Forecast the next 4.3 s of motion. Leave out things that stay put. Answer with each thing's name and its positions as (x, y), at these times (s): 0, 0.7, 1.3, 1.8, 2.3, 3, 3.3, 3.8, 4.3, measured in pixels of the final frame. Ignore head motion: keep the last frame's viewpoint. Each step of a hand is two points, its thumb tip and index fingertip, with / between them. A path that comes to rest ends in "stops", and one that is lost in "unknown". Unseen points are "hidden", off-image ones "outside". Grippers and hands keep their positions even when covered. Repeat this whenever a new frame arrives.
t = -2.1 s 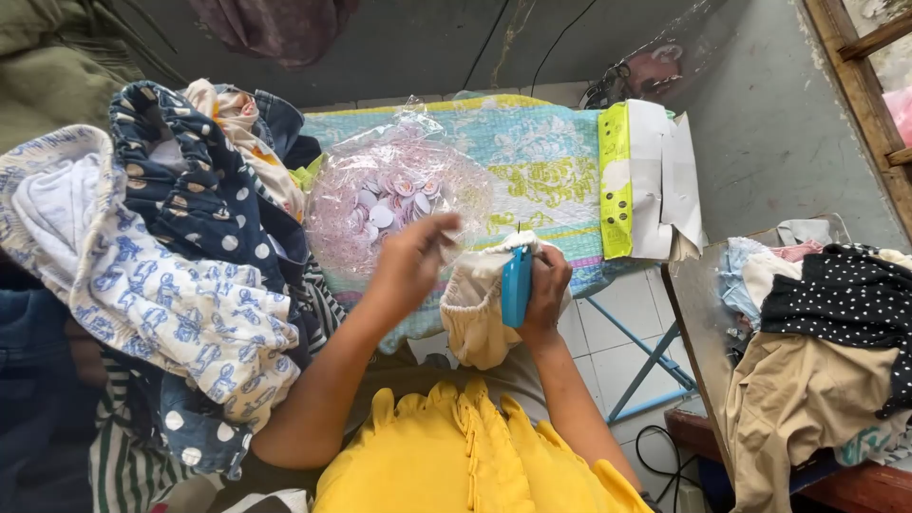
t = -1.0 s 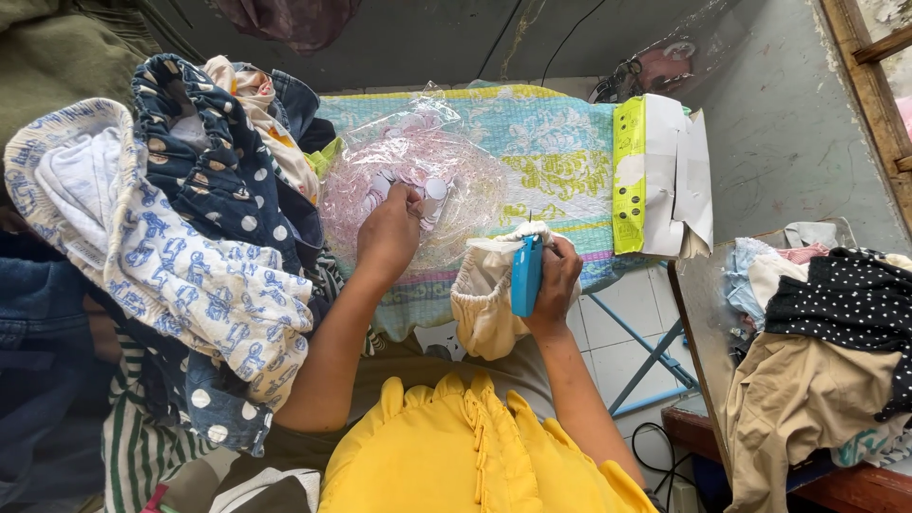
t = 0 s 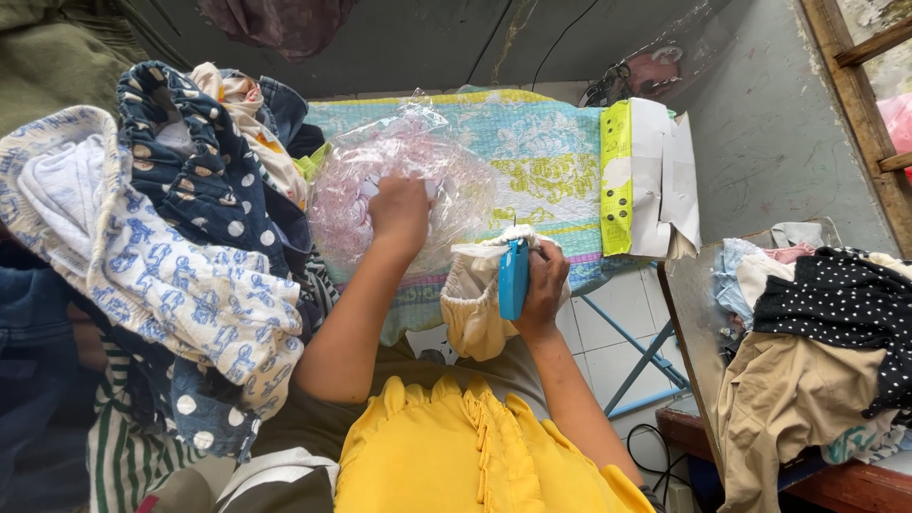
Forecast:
blue tagging gun: (513, 279) (514, 280) (513, 281) (512, 279) (512, 277) (512, 276) (511, 277) (550, 304) (542, 322)
cream elastic-waist pants: (475, 299) (474, 300) (474, 300) (474, 304) (477, 307) (475, 306) (473, 304) (501, 305) (495, 315)
small round paper tag: hidden hidden hidden hidden hidden hidden hidden (468, 212) (522, 247)
left hand: (420, 205)/(409, 200) (418, 190)/(416, 217) (421, 206)/(399, 205) (415, 217)/(395, 212) (409, 209)/(397, 206) (419, 200)/(403, 208) (426, 213)/(427, 211) (460, 218)/(470, 199) (524, 249)/(525, 240)
right hand: (503, 268)/(524, 255) (501, 271)/(525, 255) (502, 269)/(525, 255) (502, 270)/(524, 256) (503, 270)/(523, 254) (501, 268)/(523, 253) (499, 269)/(524, 254) (526, 272)/(553, 266) (524, 297)/(548, 290)

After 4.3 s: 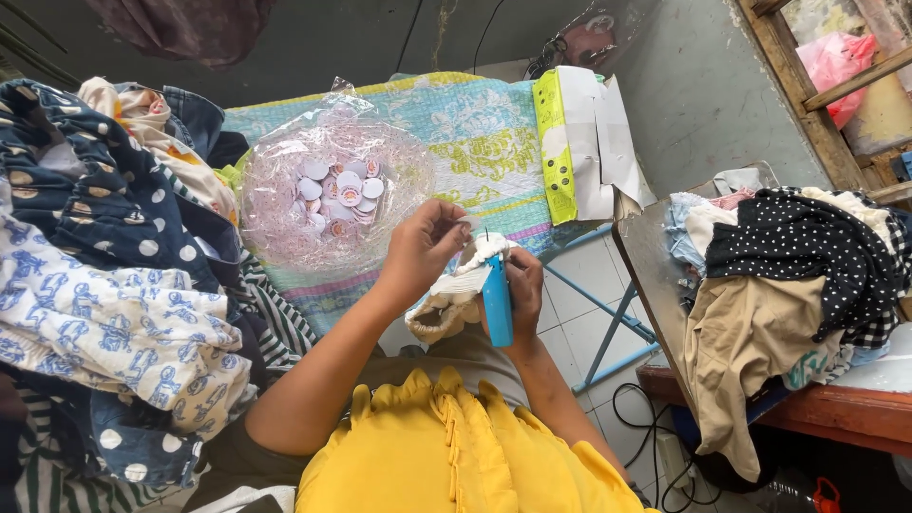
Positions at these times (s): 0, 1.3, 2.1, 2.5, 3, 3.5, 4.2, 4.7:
blue tagging gun: (496, 299) (498, 299) (506, 293) (523, 278) (521, 274) (526, 273) (531, 286) (537, 207)
cream elastic-waist pants: (449, 299) (448, 305) (454, 304) (460, 305) (463, 308) (464, 313) (460, 293) (470, 286)
left hand: (466, 230)/(466, 220) (470, 242)/(472, 232) (473, 240)/(478, 235) (470, 253)/(478, 229) (473, 240)/(476, 224) (479, 234)/(493, 221) (464, 230)/(460, 220) (455, 239)/(464, 233)
right hand: (475, 278)/(497, 267) (478, 289)/(492, 274) (481, 292)/(491, 270) (481, 300)/(492, 268) (487, 292)/(491, 273) (489, 270)/(487, 265) (502, 295)/(490, 292) (510, 230)/(536, 199)

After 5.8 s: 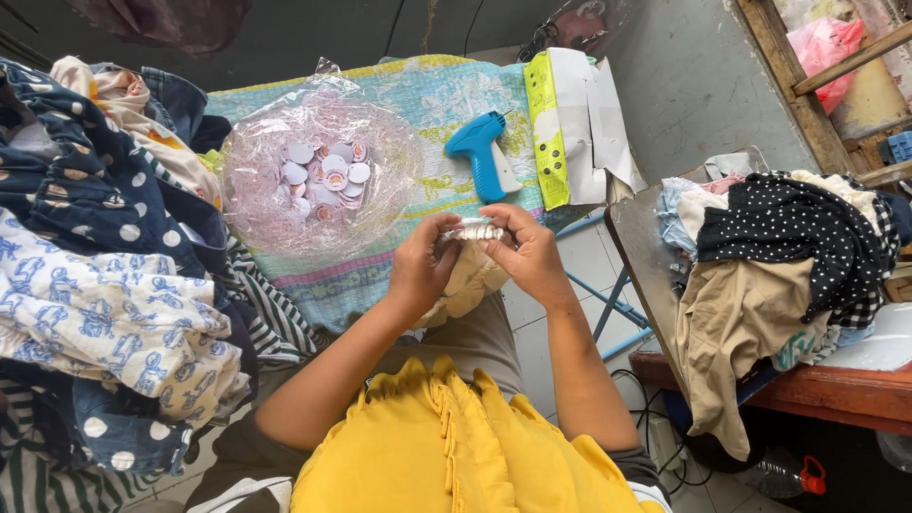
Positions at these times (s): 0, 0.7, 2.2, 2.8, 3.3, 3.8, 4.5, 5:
cream elastic-waist pants: (467, 274) (483, 272) outside hidden hidden hidden hidden hidden
black garment with small white dots: (781, 228) (781, 228) (781, 228) (781, 228) (778, 243) (824, 250) (727, 300) (579, 277)
left hand: (460, 239)/(459, 223) (453, 245)/(462, 240) outside unknown
right hand: (480, 243)/(484, 213) (508, 235)/(508, 216) (445, 239)/(441, 234) (630, 308)/(627, 301) (763, 309)/(767, 303) (808, 308)/(818, 295) (856, 334)/(893, 315) (650, 281)/(733, 253)

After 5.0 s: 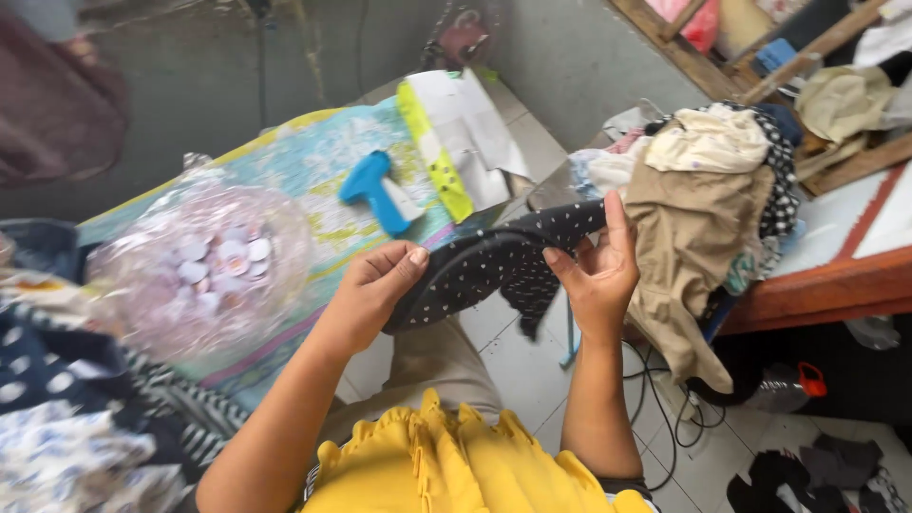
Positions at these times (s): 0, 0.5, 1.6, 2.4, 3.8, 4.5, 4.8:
black garment with small white dots: (492, 266) (407, 299) (413, 320) (437, 300) (447, 289) (453, 296) (439, 324)
left hand: (419, 254)/(430, 277) (338, 270)/(357, 283) (417, 314)/(426, 333) (353, 299)/(350, 293) (344, 294)/(343, 277) (358, 310)/(360, 317) (392, 344)/(380, 329)
right hand: (551, 250)/(612, 201) (472, 300)/(482, 258) (424, 318)/(421, 286) (512, 260)/(506, 252) (554, 257)/(552, 262) (539, 252)/(542, 258) (481, 275)/(483, 266)

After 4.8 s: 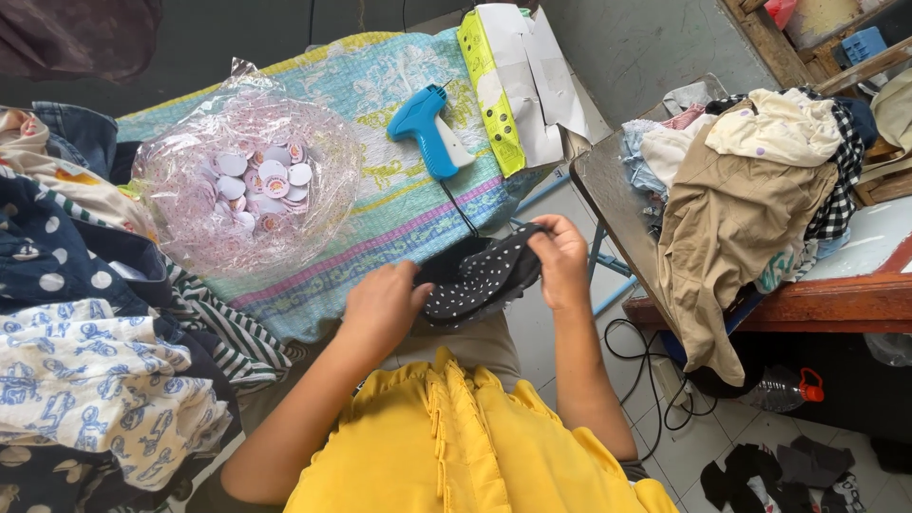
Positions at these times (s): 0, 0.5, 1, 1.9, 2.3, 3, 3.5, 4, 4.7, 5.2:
blue tagging gun: (426, 127) (426, 127) (426, 127) (426, 127) (426, 127) (426, 127) (415, 116) (506, 276) (456, 305) (458, 306)
black garment with small white dots: (477, 276) (462, 294) (457, 290) (469, 281) (435, 288) (432, 282) (435, 272) (428, 276) (428, 276) (458, 255)
left hand: (431, 289)/(419, 273) (448, 253)/(453, 259) (436, 262)/(448, 269) (425, 282)/(429, 284) (449, 265)/(452, 243) (421, 246)/(426, 247) (419, 252)/(426, 257) (416, 246)/(423, 244) (425, 246)/(427, 239) (437, 252)/(443, 244)
right hand: (530, 231)/(533, 223) (508, 242)/(511, 233) (512, 228)/(504, 226) (532, 219)/(528, 219) (457, 251)/(447, 243) (473, 235)/(462, 237) (406, 162)/(437, 123) (492, 308)/(480, 268) (449, 336)/(451, 280) (436, 323)/(453, 283)

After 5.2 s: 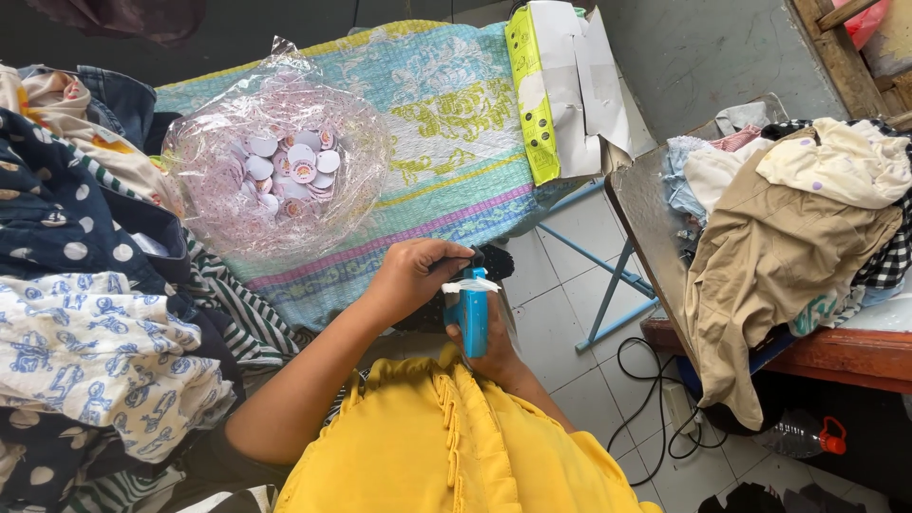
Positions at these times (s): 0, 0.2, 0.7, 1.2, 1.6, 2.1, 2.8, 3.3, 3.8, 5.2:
blue tagging gun: (475, 313) (475, 314) (482, 305) (476, 283) (473, 300) (470, 300) (472, 300) (476, 300) (477, 300) (506, 309)
black garment with small white dots: (482, 265) (486, 263) (469, 272) (428, 287) (431, 293) (429, 295) (429, 295) (430, 294) (430, 294) (457, 282)
small round paper tag: hidden hidden hidden hidden hidden hidden hidden (307, 168) (292, 161) (427, 222)
left hand: (461, 259)/(468, 252) (463, 261)/(468, 258) (468, 257)/(475, 251) (405, 235)/(414, 218) (316, 211)/(320, 189) (330, 200)/(310, 170) (330, 193)/(312, 180) (313, 173)/(318, 176) (312, 164)/(313, 171) (417, 236)/(426, 214)
right hand: (450, 328)/(473, 288) (452, 328)/(479, 292) (459, 320)/(489, 279) (456, 296)/(488, 253) (458, 307)/(487, 267) (458, 307)/(484, 268) (460, 309)/(486, 269) (462, 308)/(488, 270) (463, 307)/(490, 268) (482, 315)/(517, 282)

